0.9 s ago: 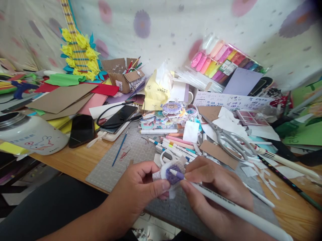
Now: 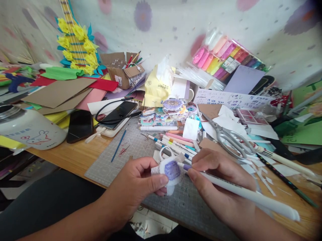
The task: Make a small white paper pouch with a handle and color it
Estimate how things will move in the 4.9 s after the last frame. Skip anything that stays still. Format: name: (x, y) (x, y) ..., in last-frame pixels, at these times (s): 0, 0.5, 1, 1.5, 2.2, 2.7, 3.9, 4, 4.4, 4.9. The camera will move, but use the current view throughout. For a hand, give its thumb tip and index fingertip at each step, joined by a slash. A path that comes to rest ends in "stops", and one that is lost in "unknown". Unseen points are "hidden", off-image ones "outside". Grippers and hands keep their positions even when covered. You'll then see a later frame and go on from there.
small white paper pouch with handle: (171, 172) (170, 172) (170, 172) (169, 170) (168, 168) (168, 167) (168, 166) (167, 165) (167, 165) (168, 169)
white marker with purple band: (236, 190) (235, 190) (238, 190) (243, 194) (241, 201) (230, 210) (228, 210) (232, 208) (234, 205) (239, 198)
left hand: (171, 178)/(165, 181) (172, 179)/(165, 182) (171, 177)/(164, 182) (169, 173)/(163, 179) (169, 173)/(163, 179) (169, 173)/(163, 179) (169, 173)/(161, 180) (168, 172)/(160, 178) (167, 170)/(160, 177) (169, 174)/(162, 179)
right hand: (191, 170)/(194, 177) (190, 173)/(193, 176) (193, 171)/(197, 180) (196, 174)/(200, 187) (192, 175)/(195, 187) (190, 179)/(190, 192) (187, 185)/(187, 195) (190, 182)/(190, 193) (191, 177)/(191, 188) (193, 172)/(193, 179)

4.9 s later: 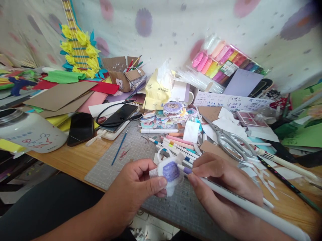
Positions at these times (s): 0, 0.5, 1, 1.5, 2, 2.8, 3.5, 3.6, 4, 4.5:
white marker with purple band: (241, 202) (242, 201) (244, 208) (243, 205) (238, 206) (230, 211) (228, 210) (227, 207) (228, 209) (236, 213)
right hand: (194, 175)/(194, 183) (196, 175)/(197, 184) (194, 178)/(196, 193) (195, 176)/(198, 187) (193, 178)/(193, 188) (187, 187)/(185, 194) (186, 186)/(186, 195) (186, 185)/(186, 194) (188, 184)/(189, 193) (187, 187)/(187, 196)

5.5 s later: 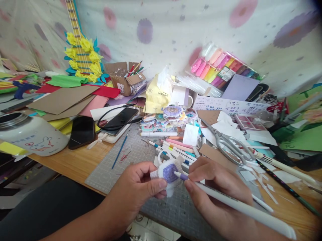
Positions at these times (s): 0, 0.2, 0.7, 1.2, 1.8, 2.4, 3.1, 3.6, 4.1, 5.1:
small white paper pouch with handle: (169, 174) (170, 174) (182, 204) (182, 211) (177, 223) (182, 219) (171, 197) (149, 153) (156, 159) (164, 169)
white marker with purple band: (234, 204) (251, 189) (209, 168) (202, 174) (196, 170) (197, 169) (204, 156) (186, 150) (174, 141) (174, 141)
left hand: (169, 178)/(162, 185) (168, 182)/(160, 189) (167, 203)/(171, 208) (164, 217)/(168, 219) (169, 214)/(166, 215) (176, 212)/(171, 211) (164, 191)/(166, 194) (146, 152)/(148, 154) (155, 160)/(153, 163) (165, 182)/(161, 158)
right hand: (189, 181)/(192, 190) (203, 170)/(208, 171) (195, 166)/(198, 170) (191, 173)/(194, 176) (182, 174)/(186, 172) (182, 170)/(188, 172) (198, 148)/(199, 157) (186, 152)/(186, 151) (283, 226)/(202, 214) (174, 179)/(174, 152)

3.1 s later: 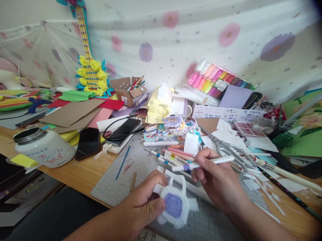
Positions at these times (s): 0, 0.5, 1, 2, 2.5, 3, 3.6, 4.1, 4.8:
small white paper pouch with handle: (174, 205) (152, 162) (158, 168) (166, 178) (139, 158) (144, 162) (146, 164) (148, 164) (158, 168)
white marker with purple band: (204, 164) (188, 159) (176, 149) stops
white marker with dark blue band: hidden hidden hidden hidden hidden hidden (198, 148) (190, 149) (189, 183)
left hand: (167, 199)/(170, 203) (149, 161)/(151, 163) (158, 169)/(156, 172) (168, 191)/(164, 167) (144, 166)/(136, 150) (148, 169)/(142, 153) (149, 172)/(144, 155) (153, 171)/(145, 155) (159, 177)/(156, 158)
right hand: (198, 157)/(200, 165) (187, 161)/(188, 160) (266, 223)/(202, 219) (176, 188)/(175, 161) (192, 169)/(193, 176) (192, 171)/(191, 174) (191, 158)/(194, 158) (191, 159)/(189, 153) (184, 184)/(180, 185)

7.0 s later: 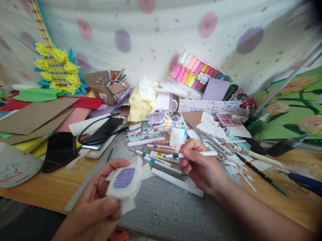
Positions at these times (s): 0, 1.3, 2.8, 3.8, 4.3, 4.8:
small white paper pouch with handle: (126, 181) (145, 186) (143, 185) (144, 189) stops
white marker with dark blue band: (192, 155) (199, 197) (202, 195) (201, 194) (202, 190) (203, 188)
left hand: (128, 194)/(128, 166) (150, 201)/(144, 173) (147, 202)/(139, 173) (147, 207)/(141, 176) stops
right hand: (181, 155)/(185, 159) (172, 195)/(177, 202) (175, 190)/(177, 197) (176, 191)/(177, 195) (177, 188)/(180, 192) (179, 187)/(182, 191)

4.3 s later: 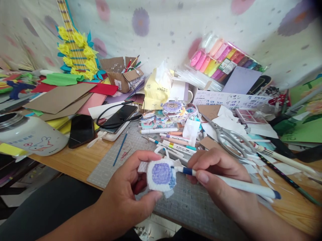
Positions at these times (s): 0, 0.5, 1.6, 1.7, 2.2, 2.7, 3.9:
small white paper pouch with handle: (162, 175) (160, 173) (165, 185) (165, 184) (164, 185) (165, 187) (168, 201)
white marker with dark blue band: (229, 182) (230, 180) (231, 181) (231, 181) (233, 182) (234, 177) (233, 182)
left hand: (165, 192)/(159, 162) (165, 190)/(158, 162) (164, 203)/(163, 171) (163, 203)/(163, 170) (161, 203)/(160, 170) (161, 207)/(162, 172) (161, 221)/(172, 183)
right hand: (198, 176)/(201, 180) (201, 175)/(203, 180) (201, 176)/(204, 182) (200, 176)/(204, 183) (203, 176)/(207, 184) (207, 174)/(211, 181) (205, 181)/(212, 188)

